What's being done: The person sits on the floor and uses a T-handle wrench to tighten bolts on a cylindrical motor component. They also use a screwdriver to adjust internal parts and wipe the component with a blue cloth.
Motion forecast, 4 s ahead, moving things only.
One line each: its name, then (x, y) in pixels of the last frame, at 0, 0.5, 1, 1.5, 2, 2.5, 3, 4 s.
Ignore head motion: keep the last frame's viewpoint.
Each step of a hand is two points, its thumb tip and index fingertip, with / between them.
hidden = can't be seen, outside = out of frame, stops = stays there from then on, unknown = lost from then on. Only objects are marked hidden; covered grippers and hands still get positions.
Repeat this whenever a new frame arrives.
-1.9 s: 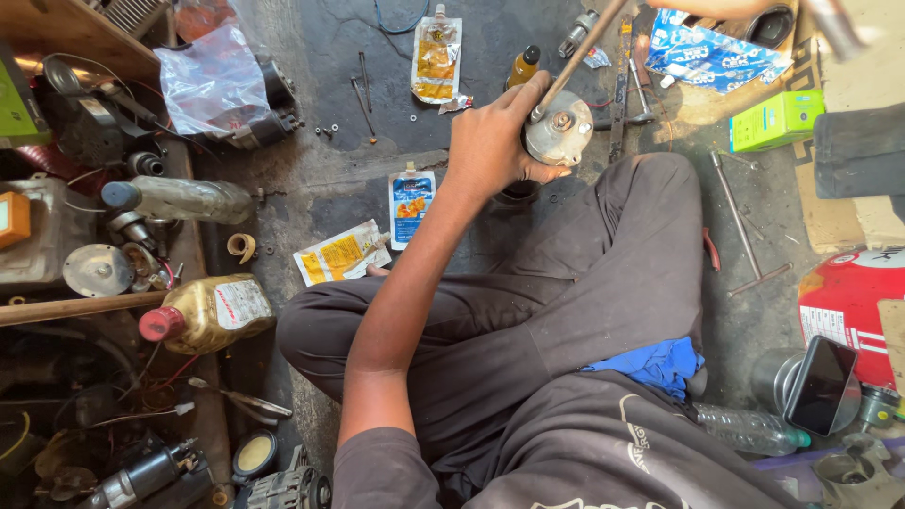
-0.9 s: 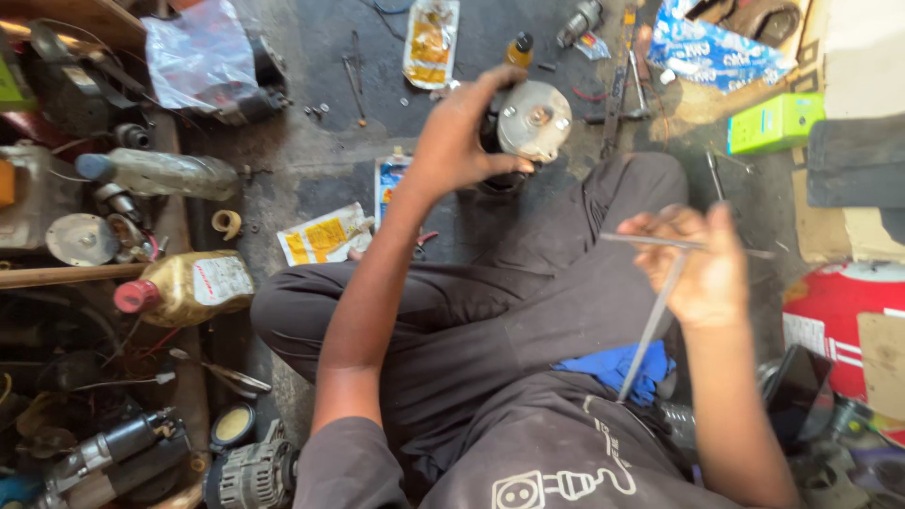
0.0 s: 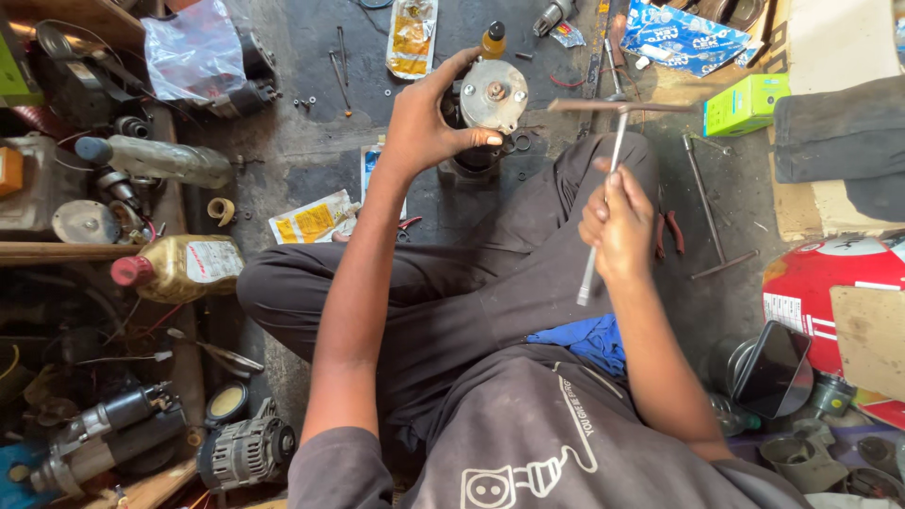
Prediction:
T-handle socket wrench: (611, 177) (605, 189) (606, 187) (590, 194) (597, 233) (577, 348) stops
long thin through bolt: (339, 82) (339, 82) (339, 82) (339, 82) (339, 82) (339, 79) (378, 104) (511, 185)
long dark through bolt: (342, 54) (342, 54) (342, 54) (342, 54) (342, 54) (342, 54) (363, 75) hidden
left hand: (502, 148)/(474, 49) (505, 149)/(479, 56) (503, 150)/(480, 55) (504, 150)/(480, 58) (499, 149)/(468, 51) (344, 87)/(337, 92) (356, 95)/(349, 92) (482, 198)/(473, 182)
right hand: (607, 180)/(588, 172) (603, 184)/(587, 174) (597, 183)/(581, 171) (598, 187)/(585, 175) (590, 238)/(579, 237) (576, 278)/(581, 274) (575, 265)/(574, 254) (505, 134)/(518, 94)

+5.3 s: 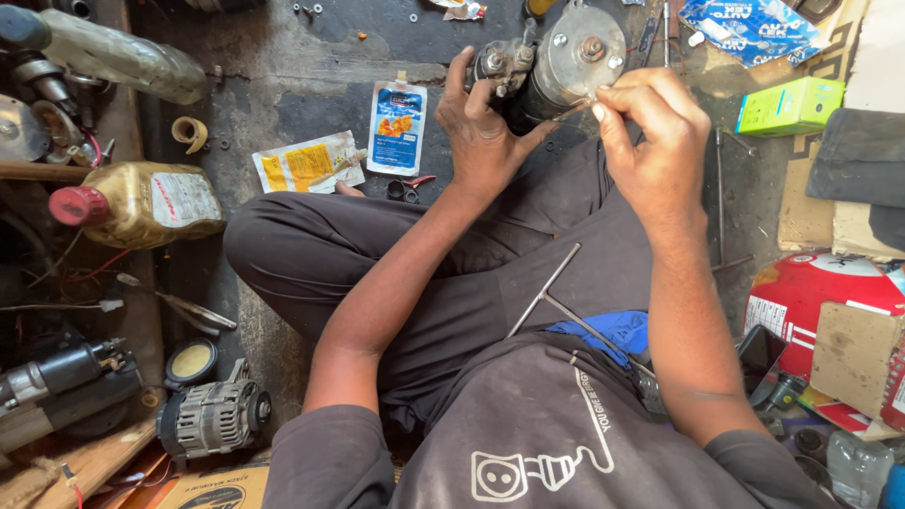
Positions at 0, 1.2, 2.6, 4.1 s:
starter motor with silver end cap: (563, 68) (559, 54) (519, 87) (535, 92)
T-handle socket wrench: (588, 331) (588, 331) (588, 331) (547, 303)
long dark through bolt: hidden (564, 132) (479, 58) (497, 74)
left hand: (551, 124)/(489, 80) (546, 141)/(529, 68) (472, 89)/(476, 56) (485, 87)/(492, 63)
right hand: (601, 105)/(606, 98) (590, 149)/(606, 111) (500, 46)/(485, 30) (531, 301)/(527, 270)

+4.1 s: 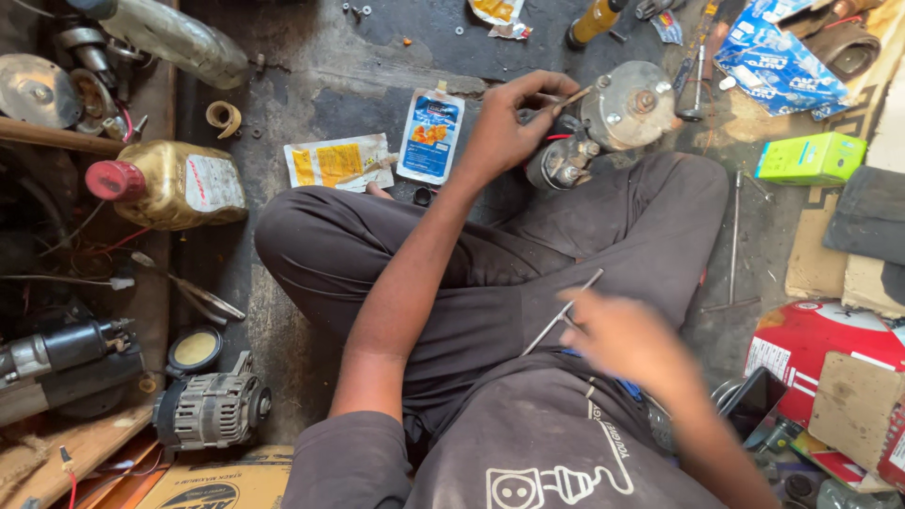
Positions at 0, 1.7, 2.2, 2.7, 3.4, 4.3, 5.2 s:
T-handle socket wrench: (573, 324) (712, 12) (715, 9) (721, 7) (731, 11) outside (714, 18)
left hand: (555, 109)/(568, 87) (533, 115)/(558, 83) (530, 112)/(556, 85) (526, 114)/(557, 84) (533, 112)/(553, 88) (527, 122)/(559, 84) (552, 168)/(577, 85)
right hand: (575, 325)/(572, 293) outside outside outside outside outside outside

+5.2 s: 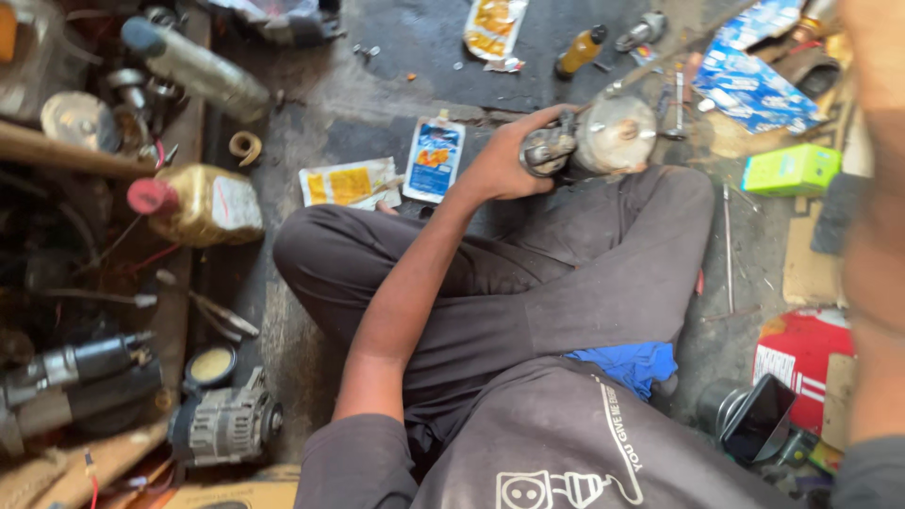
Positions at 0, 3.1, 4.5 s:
starter motor with silver end cap: (601, 139) (625, 136) (618, 132)
T-handle socket wrench: (693, 42) (736, 51) outside
left hand: (554, 181)/(573, 105) (577, 156)/(601, 71) (696, 167)/(733, 130)

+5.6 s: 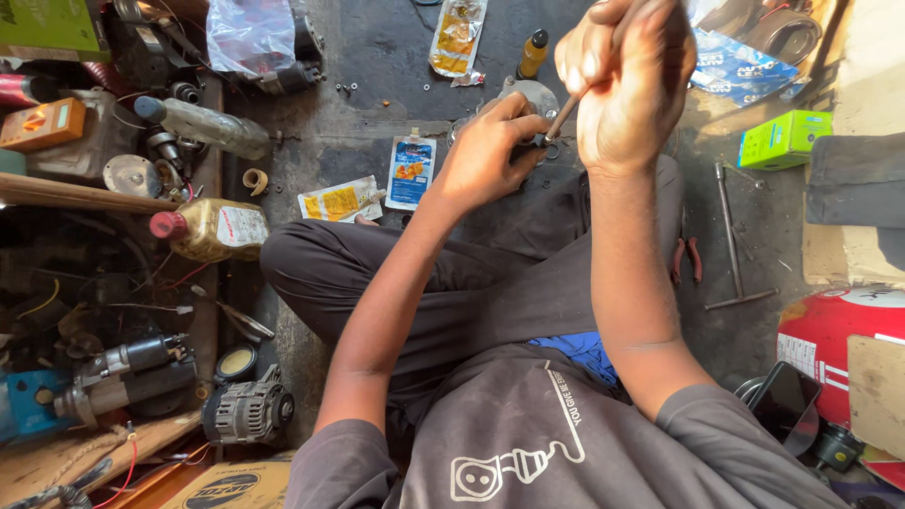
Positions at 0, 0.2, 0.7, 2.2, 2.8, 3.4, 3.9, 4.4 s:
starter motor with silver end cap: (526, 107) (527, 105) (514, 100) (509, 137) (509, 137) (509, 137) (509, 137) (500, 137)
T-handle socket wrench: (594, 71) (651, 72) (731, 259) (553, 335) (562, 336) (549, 340) stops
left hand: (541, 154)/(549, 126) (551, 150)/(537, 128) (558, 137)/(533, 119) (459, 4)/(456, 27) (525, 62)/(525, 35) (368, 116)/(360, 125) (369, 118)/(350, 97) (432, 163)/(457, 155)
right hand: (657, 14)/(609, 31) outside/(686, 23) (772, 208)/(721, 239) (548, 251)/(552, 245) (553, 249)/(557, 248) (570, 262)/(571, 250) (528, 252)/(531, 244) (485, 176)/(518, 115)

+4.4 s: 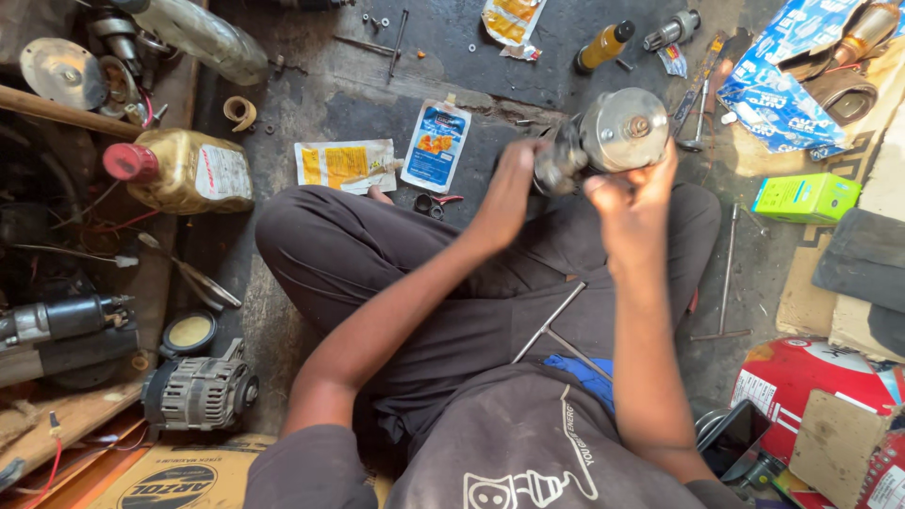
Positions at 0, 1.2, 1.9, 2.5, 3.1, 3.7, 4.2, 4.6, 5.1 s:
starter motor with silver end cap: (608, 139) (605, 138) (610, 138) (615, 141) (627, 120) (597, 113) stops
blue and white cardboard box of parts: (806, 78) (806, 78) (806, 78) (806, 78) (806, 78) (806, 78) (810, 78) (770, 146) (731, 172)
left hand: (528, 153)/(549, 146) (501, 107)/(506, 110) (514, 153)/(522, 128) (592, 126)/(590, 105) (588, 134)/(587, 123) (562, 168)/(589, 107) (788, 130)/(791, 124) (791, 120)/(764, 46) (715, 151)/(695, 77)
right hand: (593, 184)/(651, 123) (609, 179)/(630, 127) (610, 178)/(635, 128) (611, 177)/(633, 131) (618, 143)/(623, 129) (797, 168)/(815, 155) (775, 95)/(797, 80) (758, 225)/(764, 207) (792, 235)/(848, 211)

